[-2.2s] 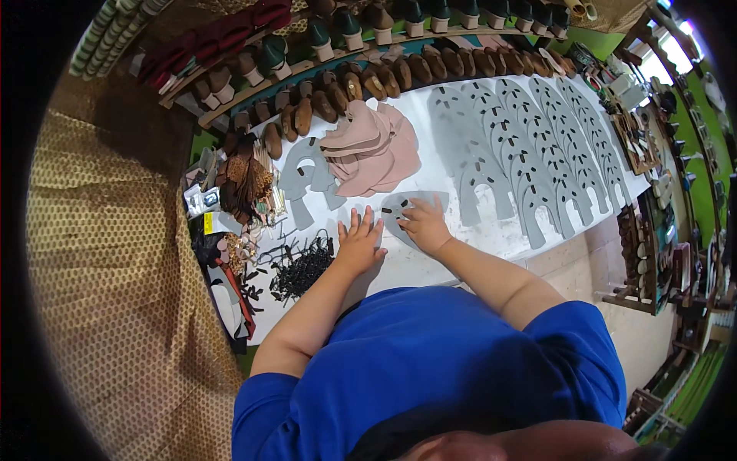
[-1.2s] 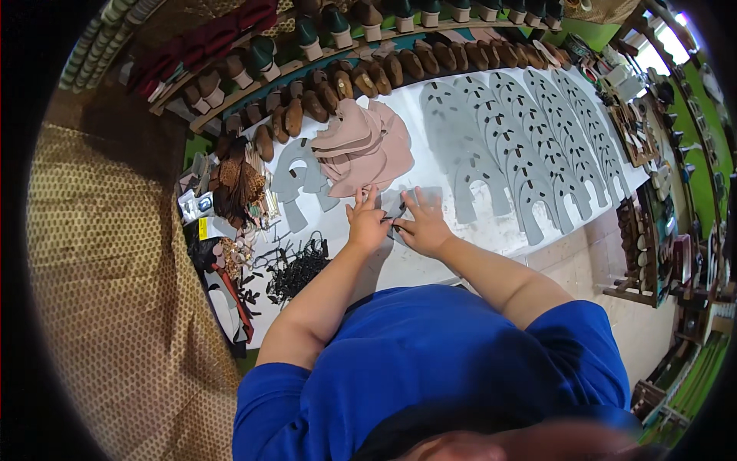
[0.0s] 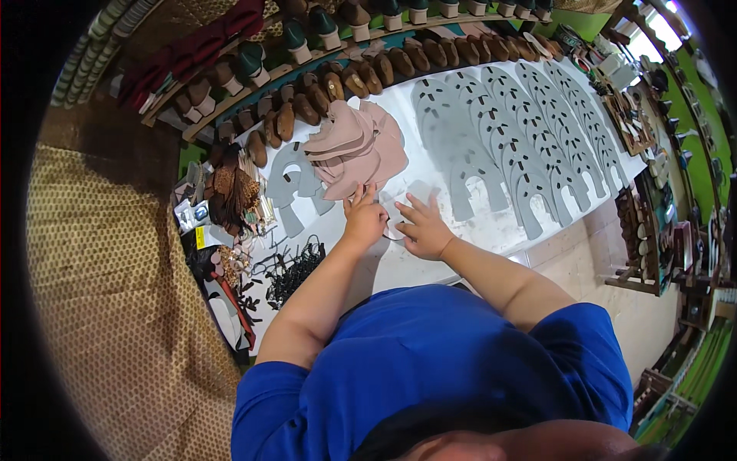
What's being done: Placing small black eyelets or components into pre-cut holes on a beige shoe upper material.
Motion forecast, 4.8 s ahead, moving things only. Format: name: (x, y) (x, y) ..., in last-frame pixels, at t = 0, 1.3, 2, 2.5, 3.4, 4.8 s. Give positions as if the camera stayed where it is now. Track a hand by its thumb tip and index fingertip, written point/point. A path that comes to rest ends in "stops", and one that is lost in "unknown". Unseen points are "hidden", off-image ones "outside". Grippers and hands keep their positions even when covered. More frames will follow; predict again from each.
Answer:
grey U-shaped shoe upper: (391, 213) (383, 214) (390, 215) (375, 219) stops
left hand: (384, 218)/(384, 218) (376, 221)/(367, 225) (385, 233)/(377, 202) (311, 304)/(282, 283) (315, 318)/(276, 302) (301, 311)/(278, 299)
right hand: (408, 240)/(400, 230) (408, 222)/(412, 192) (405, 221)/(409, 192) (401, 246)/(382, 227) (380, 216)/(384, 209) (367, 209)/(360, 205)

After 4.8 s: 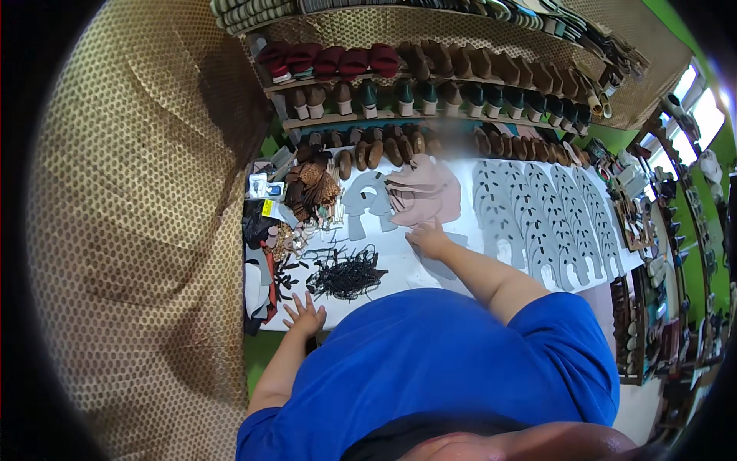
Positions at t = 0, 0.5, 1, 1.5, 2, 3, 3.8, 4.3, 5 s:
grey U-shaped shoe upper: (431, 245) (456, 245) (517, 266) (499, 246) (501, 241) stops
grey U-shaped shoe upper: (367, 186) (367, 186) (367, 186) (367, 186) (367, 186) (367, 186) (369, 186) (374, 190) (448, 236)
left hand: (326, 309)/(307, 293) (324, 308)/(304, 290) (322, 309)/(300, 289) (323, 306)/(298, 299) (359, 303)/(323, 295) (334, 306)/(303, 293) (321, 306)/(296, 289) (321, 307)/(297, 290) (313, 303)/(292, 286)
right hand: (416, 242)/(410, 240) (455, 237)/(450, 234) (522, 263)/(520, 258) (495, 243)/(493, 241) (490, 248)/(488, 230) (468, 257)/(467, 242) (378, 184)/(381, 176) (368, 177)/(371, 175) (443, 235)/(437, 235)

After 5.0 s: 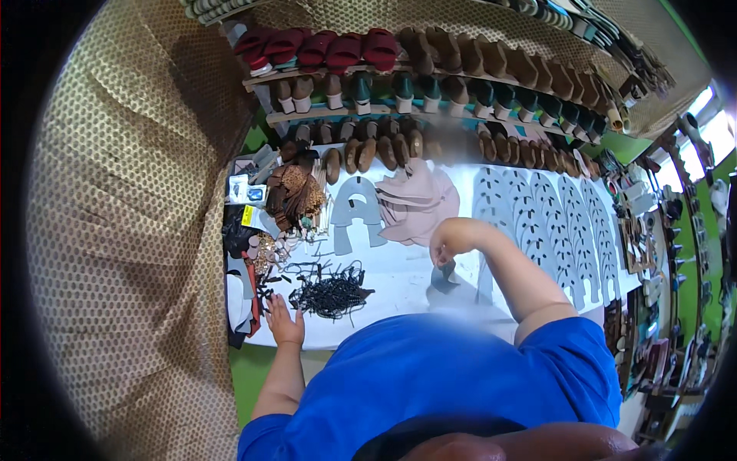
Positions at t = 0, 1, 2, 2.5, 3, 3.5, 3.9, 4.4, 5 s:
grey U-shaped shoe upper: (443, 272) (410, 263) (397, 262) (397, 262) (397, 262) (397, 262) (397, 262) (406, 260) (407, 258)
small black loop tab: hidden hidden hidden hidden hidden (355, 255) (413, 252) (404, 258) (407, 259)
right hand: (438, 260)/(432, 259) (387, 280)/(382, 271) (372, 280)/(369, 277) (363, 280)/(365, 276) (329, 272)/(322, 270) (364, 258)/(358, 253) (419, 252)/(416, 248) (410, 261)/(407, 259) (418, 269)/(408, 261)

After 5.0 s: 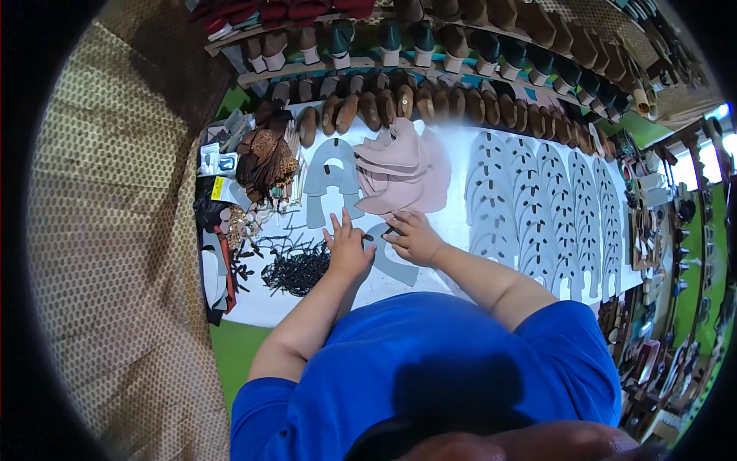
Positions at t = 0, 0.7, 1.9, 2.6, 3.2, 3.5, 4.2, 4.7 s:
grey U-shaped shoe upper: (379, 241) (389, 243) (390, 237) (392, 238) (383, 235) (382, 234) (386, 238) (358, 247)
left hand: (373, 250)/(363, 237) (380, 238)/(373, 241) (374, 241)/(374, 236) (374, 235)/(374, 236) (367, 238)/(367, 239) (366, 239)/(365, 241) (382, 262)/(377, 233) (347, 254)/(338, 227)
right hand: (398, 245)/(387, 236) (397, 247)/(382, 234) (401, 245)/(389, 234) (402, 246)/(381, 237) (394, 250)/(387, 219) (394, 249)/(387, 221) (392, 244)/(387, 217) (394, 241)/(390, 214)

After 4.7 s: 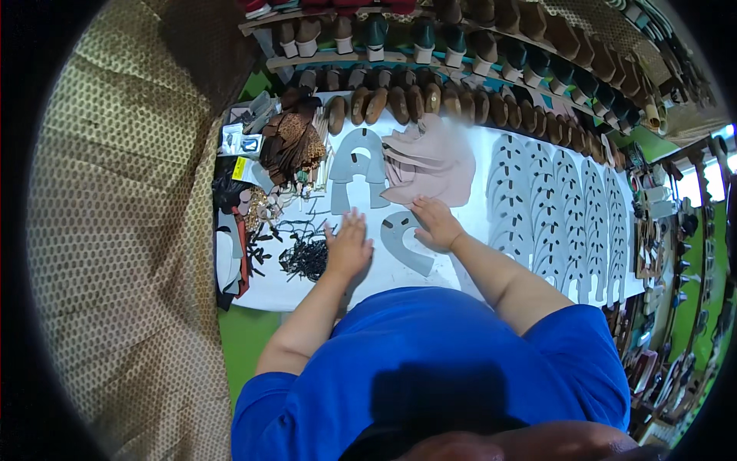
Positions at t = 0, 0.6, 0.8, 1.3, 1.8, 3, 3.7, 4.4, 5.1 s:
grey U-shaped shoe upper: (394, 230) (394, 237) (394, 237) (394, 237) (394, 237) (394, 237) (388, 236) (394, 235) (410, 230)
tangled bunch of black strips: (306, 258) (306, 258) (306, 258) (306, 258) (317, 259) (316, 244) (299, 233) (294, 237) (294, 237)
small black loop tab: hidden hidden hidden (365, 237) (362, 241) (385, 222) (396, 231) (398, 238) (395, 238)
right hand: (416, 232)/(413, 206) (367, 240)/(373, 238) (363, 239)/(367, 235) (369, 238)/(369, 235) (368, 245)/(369, 241) (389, 223)/(393, 220) (399, 236)/(399, 235) (402, 257)/(397, 244) (399, 261)/(396, 241)

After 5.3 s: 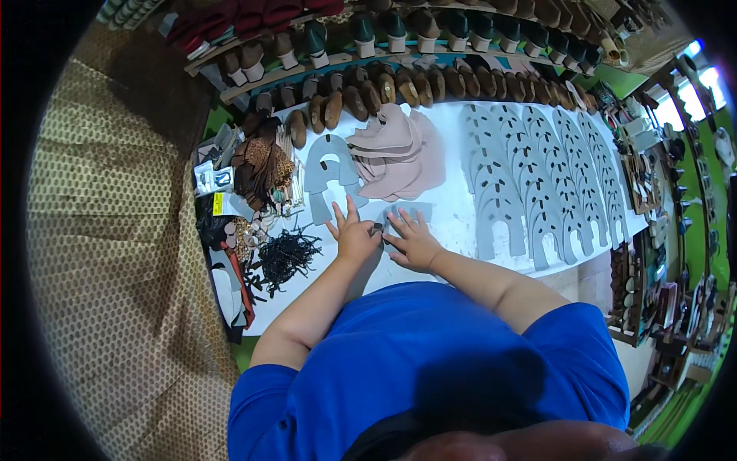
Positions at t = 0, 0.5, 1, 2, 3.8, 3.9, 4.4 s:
grey U-shaped shoe upper: (389, 220) (388, 222) (393, 224) (394, 227) (383, 227) (376, 228) (370, 234)
left hand: (379, 236)/(376, 231) (382, 244)/(379, 239) (379, 239)/(380, 236) (371, 238)/(376, 226) (378, 242)/(369, 208) (350, 257)/(337, 223) (301, 306)/(267, 290)
right hand: (393, 256)/(385, 236) (395, 254)/(387, 237) (397, 260)/(393, 244) (400, 254)/(391, 220) (397, 235)/(399, 207) (396, 236)/(397, 209) (390, 255)/(376, 228)

